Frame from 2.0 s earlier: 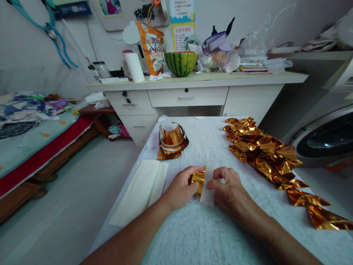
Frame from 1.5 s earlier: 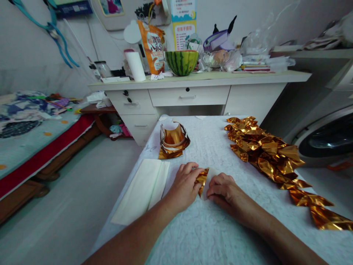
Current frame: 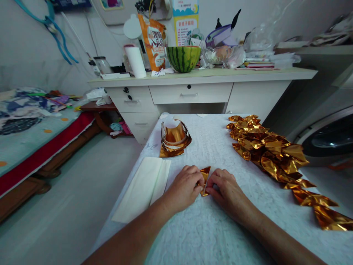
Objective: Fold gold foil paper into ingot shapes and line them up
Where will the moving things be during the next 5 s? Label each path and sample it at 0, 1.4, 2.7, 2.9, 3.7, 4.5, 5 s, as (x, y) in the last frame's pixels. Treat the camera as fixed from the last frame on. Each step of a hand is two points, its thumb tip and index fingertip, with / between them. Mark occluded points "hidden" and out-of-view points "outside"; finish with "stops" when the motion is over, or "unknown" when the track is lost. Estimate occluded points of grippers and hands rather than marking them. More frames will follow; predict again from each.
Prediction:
left hand: (200, 186)/(204, 189) (204, 193)/(203, 191) (203, 193)/(204, 191) (203, 194)/(204, 190) (201, 193)/(205, 193) (201, 193)/(200, 182) (205, 183)/(205, 176)
right hand: (208, 188)/(208, 191) (208, 187)/(209, 190) (211, 190)/(209, 190) (211, 189)/(210, 186) (218, 174)/(210, 165) (218, 178)/(217, 179) (219, 173)/(222, 173)

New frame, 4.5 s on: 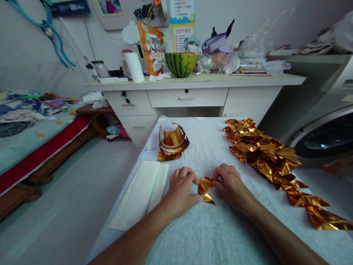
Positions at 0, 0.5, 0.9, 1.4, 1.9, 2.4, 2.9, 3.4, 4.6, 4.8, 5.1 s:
left hand: (199, 196)/(198, 186) (203, 186)/(203, 179) (193, 177)/(200, 178) (191, 177)/(197, 178) (194, 180)/(201, 182) (193, 186)/(198, 187) (194, 187)/(200, 190) (199, 200)/(202, 190) (201, 203)/(202, 196) (207, 204)/(203, 197) (205, 198)/(204, 198)
right hand: (216, 181)/(214, 182) (217, 176)/(220, 176) (213, 183)/(214, 185) (213, 187)/(209, 190) (218, 196)/(206, 195) (216, 214)/(206, 194) (213, 208)/(203, 191) (218, 204)/(203, 192) (214, 197)/(212, 203) (212, 193)/(209, 199) (212, 195)/(210, 198)

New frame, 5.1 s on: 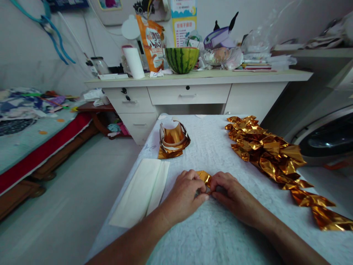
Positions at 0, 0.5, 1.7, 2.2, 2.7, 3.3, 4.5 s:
left hand: (206, 197)/(205, 197) (205, 197)/(204, 199) (201, 192)/(202, 194) (201, 191)/(202, 192) (202, 192)/(205, 193) (202, 195)/(204, 191) (202, 195)/(205, 191)
right hand: (213, 193)/(212, 197) (213, 192)/(213, 198) (214, 190)/(211, 189) (215, 191)/(211, 189) (215, 191)/(210, 189) (209, 190)/(207, 186) (222, 197)/(206, 177)

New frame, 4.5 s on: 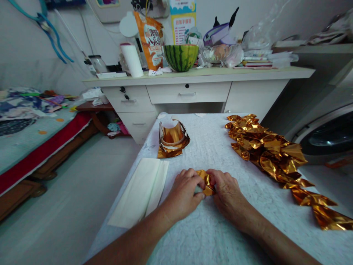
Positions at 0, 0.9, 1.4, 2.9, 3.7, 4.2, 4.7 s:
left hand: (202, 195)/(204, 191) (198, 193)/(201, 187) (193, 179)/(198, 181) (195, 184)/(201, 184) (200, 185)/(203, 186) (200, 186)/(204, 190) (200, 186)/(200, 190)
right hand: (222, 196)/(206, 176) (211, 194)/(207, 196) (208, 195)/(205, 197) (214, 189)/(213, 195) (213, 187)/(210, 190) (215, 183)/(212, 187) (217, 184)/(217, 189)

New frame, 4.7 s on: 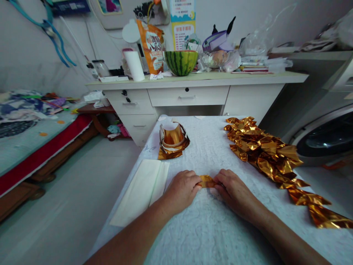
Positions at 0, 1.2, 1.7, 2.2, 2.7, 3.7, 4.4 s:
left hand: (199, 186)/(200, 191) (197, 182)/(192, 186) (195, 182)/(192, 186) (194, 183)/(198, 182) (194, 184)/(198, 181) (187, 186)/(198, 180) (194, 191)/(199, 184)
right hand: (216, 184)/(216, 190) (214, 178)/(215, 185) (215, 179)/(216, 185) (215, 182)/(209, 185) (202, 182)/(208, 182) (222, 182)/(216, 173) (216, 188)/(213, 182)

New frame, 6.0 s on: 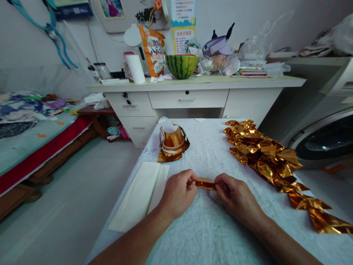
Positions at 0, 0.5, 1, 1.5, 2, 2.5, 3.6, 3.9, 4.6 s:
gold foil paper sheet: (205, 184) (205, 184) (208, 185) (212, 188) (214, 188) (214, 190) (214, 184) (213, 186) (208, 186)
left hand: (191, 186)/(197, 185) (194, 181)/(198, 185) (197, 181)/(198, 185) (199, 184)/(200, 180) (202, 185)/(199, 183) (205, 188)/(201, 186) (196, 190)/(205, 194) (203, 196)/(207, 189) (198, 186)/(207, 182)
right hand: (217, 186)/(215, 190) (216, 186)/(215, 188) (216, 185)/(218, 190) (222, 192)/(223, 190) (226, 188)/(225, 190) (226, 187)/(226, 190) (222, 178)/(222, 182) (218, 179)/(223, 183) (217, 184)/(219, 191)

